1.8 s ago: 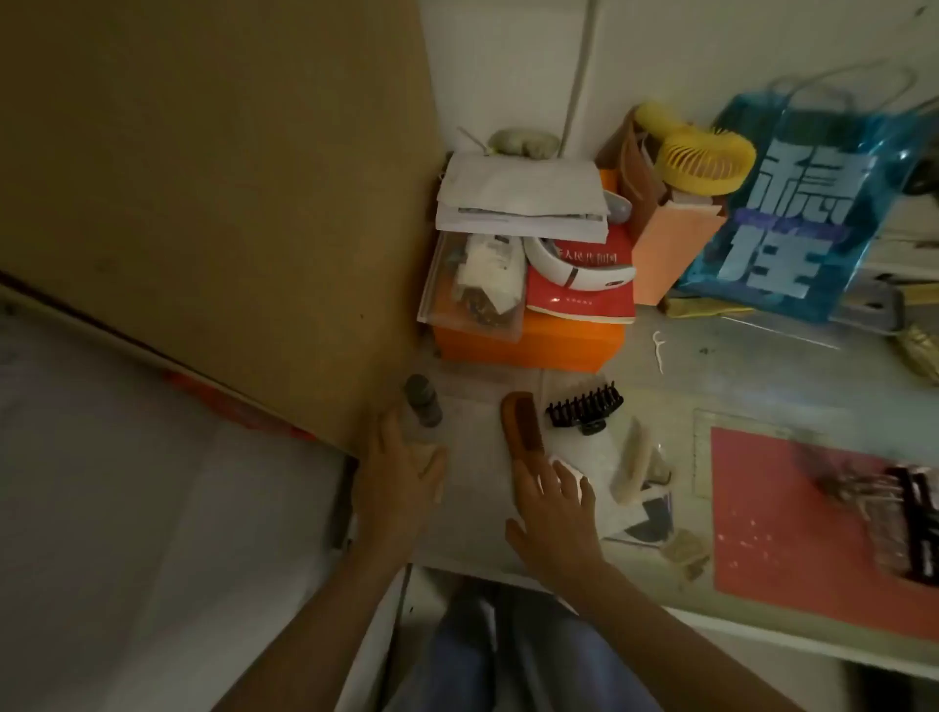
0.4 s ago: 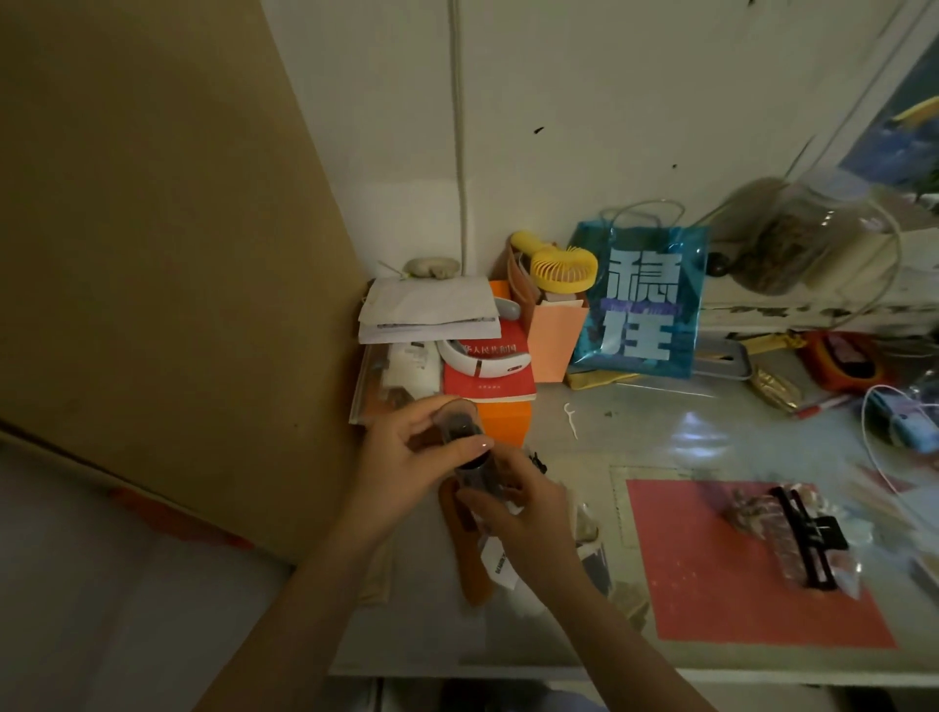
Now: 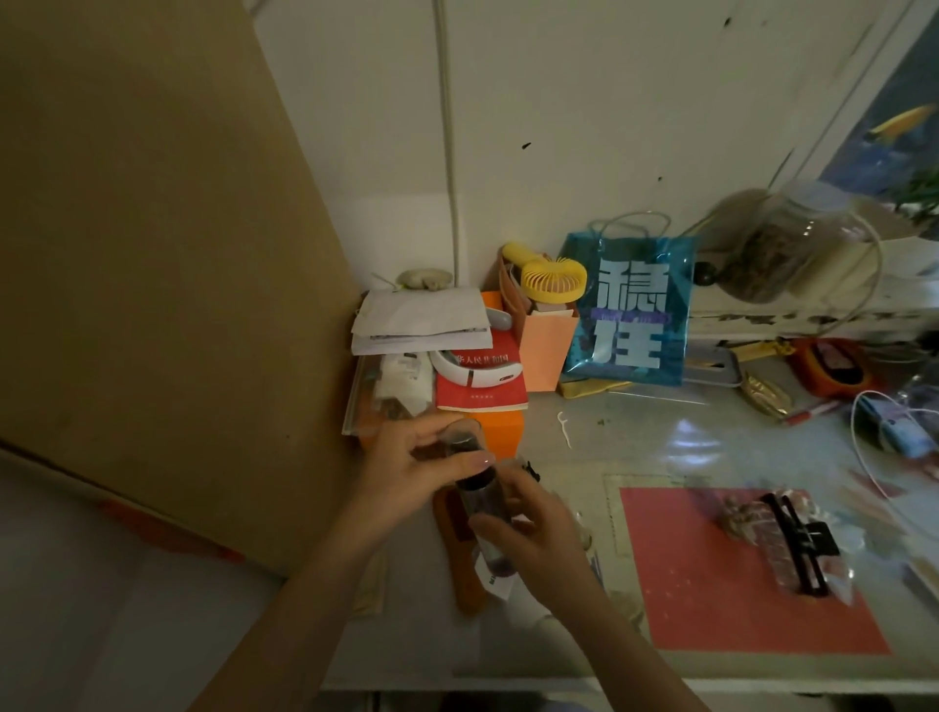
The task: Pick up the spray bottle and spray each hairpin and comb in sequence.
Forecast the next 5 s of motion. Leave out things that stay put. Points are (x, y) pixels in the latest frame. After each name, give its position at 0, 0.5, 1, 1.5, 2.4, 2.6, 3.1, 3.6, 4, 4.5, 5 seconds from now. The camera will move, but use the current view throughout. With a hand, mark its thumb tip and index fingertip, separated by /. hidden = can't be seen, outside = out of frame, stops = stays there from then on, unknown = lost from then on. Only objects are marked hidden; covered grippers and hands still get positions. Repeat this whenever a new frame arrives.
clear spray bottle with black nozzle: (489, 517) (513, 525) (525, 572) (506, 587) (655, 578) (803, 621) outside outside outside outside outside
small clear bottle cap: (464, 440) (417, 434) (390, 505) (390, 518) hidden hidden hidden hidden hidden hidden hidden
black and clear rectangular claw clip: (795, 543) (795, 543) (795, 543) (795, 543) (795, 543) (795, 543) (795, 543) (795, 543) (795, 543) (843, 500) outside
left hand: (479, 454)/(486, 437) (444, 445)/(439, 421) (406, 513)/(396, 483) (404, 536)/(396, 505) (523, 514)/(516, 474) (615, 522)/(611, 475) (858, 568)/(839, 517) (867, 563)/(813, 495) (859, 540)/(793, 497) (904, 501)/(877, 461) outside
right hand: (470, 516)/(475, 482) (503, 528)/(503, 505) (520, 592)/(520, 559) (502, 604)/(502, 569) (640, 574)/(657, 535) (775, 600)/(796, 567) outside outside outside outside outside

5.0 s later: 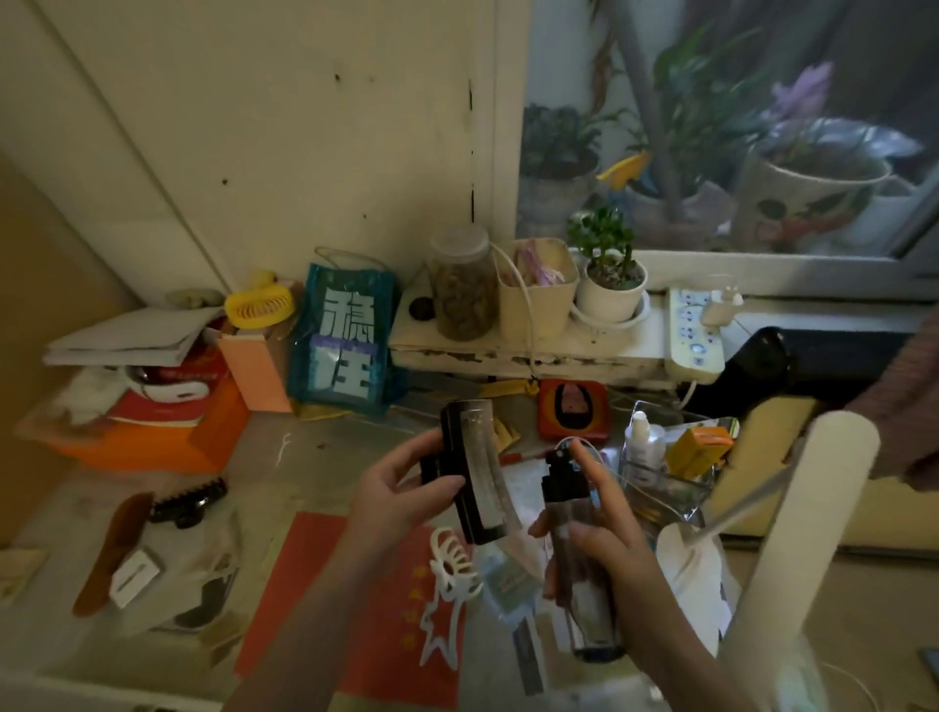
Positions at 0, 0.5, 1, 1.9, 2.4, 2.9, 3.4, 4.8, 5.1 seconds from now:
clear spray bottle with black nozzle: (578, 558) (632, 477) (647, 66) outside outside (672, 52) (583, 289) (504, 492) (505, 498)
black and clear rectangular claw clip: (472, 470) (485, 388) (414, 9) outside (401, 59) (411, 109) (446, 283) (450, 467) (449, 469)
left hand: (462, 492)/(450, 434) (467, 415)/(454, 333) (382, 56)/outside outside (343, 79)/outside (352, 124)/(404, 13) (410, 302)/(428, 225) (447, 468)/(442, 433) (441, 474)/(447, 448)
right hand: (561, 524)/(569, 437) (569, 468)/(632, 323) unknown

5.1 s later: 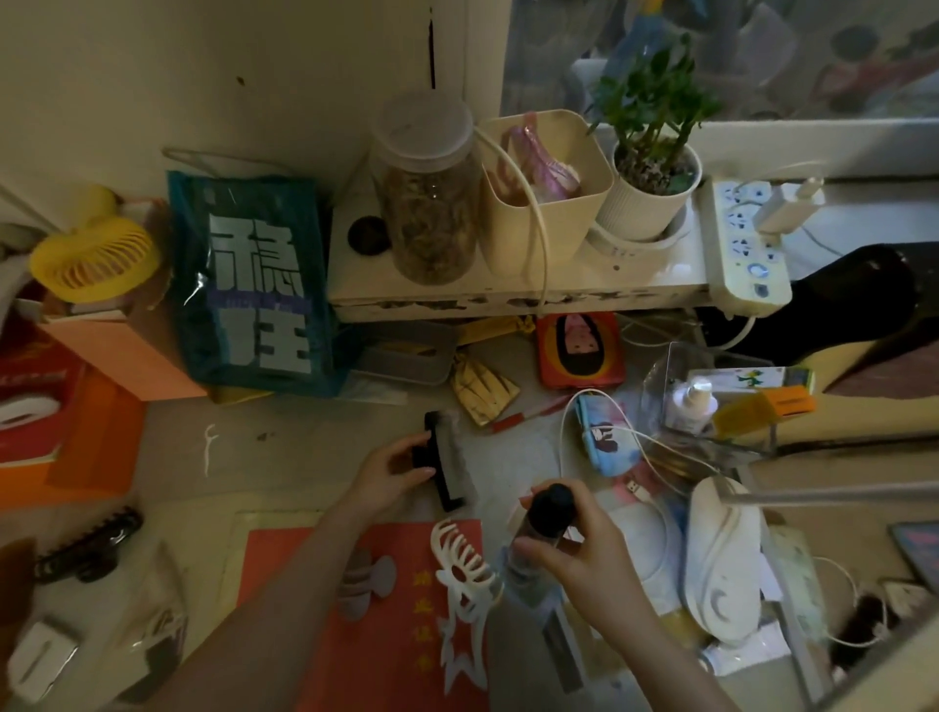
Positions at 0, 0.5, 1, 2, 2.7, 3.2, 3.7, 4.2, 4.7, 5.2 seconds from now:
clear spray bottle with black nozzle: (540, 534) (555, 559) (537, 646) outside outside hidden hidden hidden hidden hidden
pinkish-brown pronged hair clip: (367, 581) (367, 581) (358, 598) (342, 629) (355, 539) hidden hidden hidden hidden hidden
left hand: (431, 472)/(433, 433) (431, 491)/(418, 444) (378, 577)/(338, 517) (337, 610)/(337, 592) (320, 504)/(324, 472) unknown
right hand: (515, 543)/(529, 503) (529, 566)/(546, 524) (509, 649)/(521, 593) outside/(475, 665) (512, 706)/(572, 566) unknown

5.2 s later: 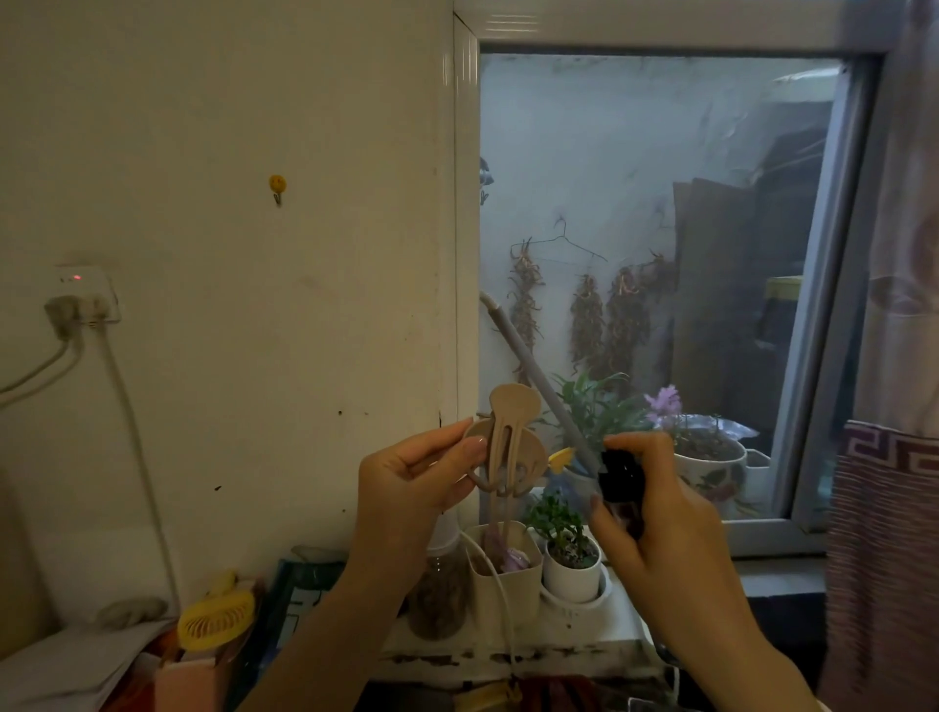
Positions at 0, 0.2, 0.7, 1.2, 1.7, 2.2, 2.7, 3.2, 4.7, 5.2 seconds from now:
clear spray bottle with black nozzle: (625, 499) (624, 506) (613, 607) outside outside outside outside outside outside outside
pinkish-brown pronged hair clip: (509, 449) (507, 456) (510, 606) outside outside outside outside outside stops
translucent star-shaped hair clip: outside outside outside outside outside outside outside outside outside (434, 626)
left hand: (475, 444)/(477, 416) (475, 452)/(479, 423) (487, 579)/(499, 562) (458, 707)/(468, 678) outside outside outside outside outside (423, 659)/(421, 620)
right hand: (577, 503)/(598, 464) (578, 508)/(595, 458) (544, 584)/(567, 537) outside/(521, 662) outside outside outside outside outside (520, 710)/(522, 622)

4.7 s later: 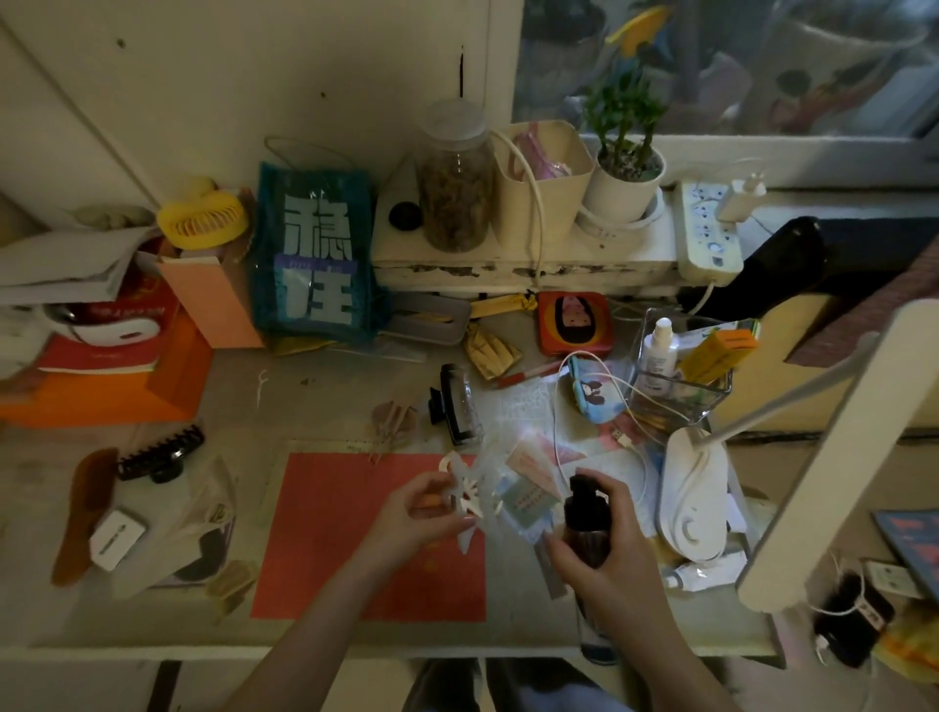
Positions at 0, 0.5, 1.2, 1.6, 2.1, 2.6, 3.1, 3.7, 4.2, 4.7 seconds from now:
clear spray bottle with black nozzle: (591, 565) (705, 306) hidden hidden hidden hidden (654, 291) (473, 444) (445, 446) (464, 446)
translucent star-shaped hair clip: (465, 506) (478, 176) hidden hidden hidden outside (503, 162) (393, 389) (353, 400) (346, 392)
left hand: (472, 522)/(462, 481) (467, 211)/(455, 172) unknown
right hand: (541, 537)/(567, 479) (623, 279)/(689, 125) unknown

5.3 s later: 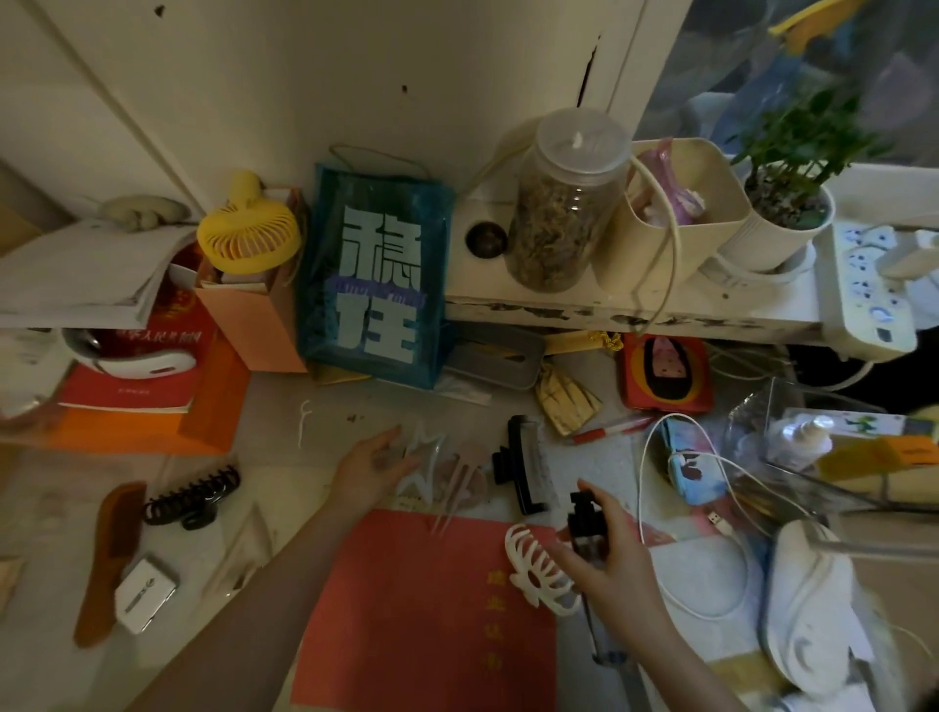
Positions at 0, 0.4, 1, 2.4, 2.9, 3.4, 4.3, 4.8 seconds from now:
clear spray bottle with black nozzle: (597, 575) (641, 615) (725, 705) outside hidden hidden hidden hidden
white curved claw clip: (540, 570) (540, 570) (547, 576) (737, 557) hidden hidden hidden hidden
left hand: (418, 460)/(400, 428) (475, 500)/(458, 463) (546, 597)/(523, 580) (733, 541)/(660, 473) unknown
right hand: (547, 543)/(572, 480) (593, 584)/(618, 517) (662, 661)/(690, 605) (821, 667)/outside unknown

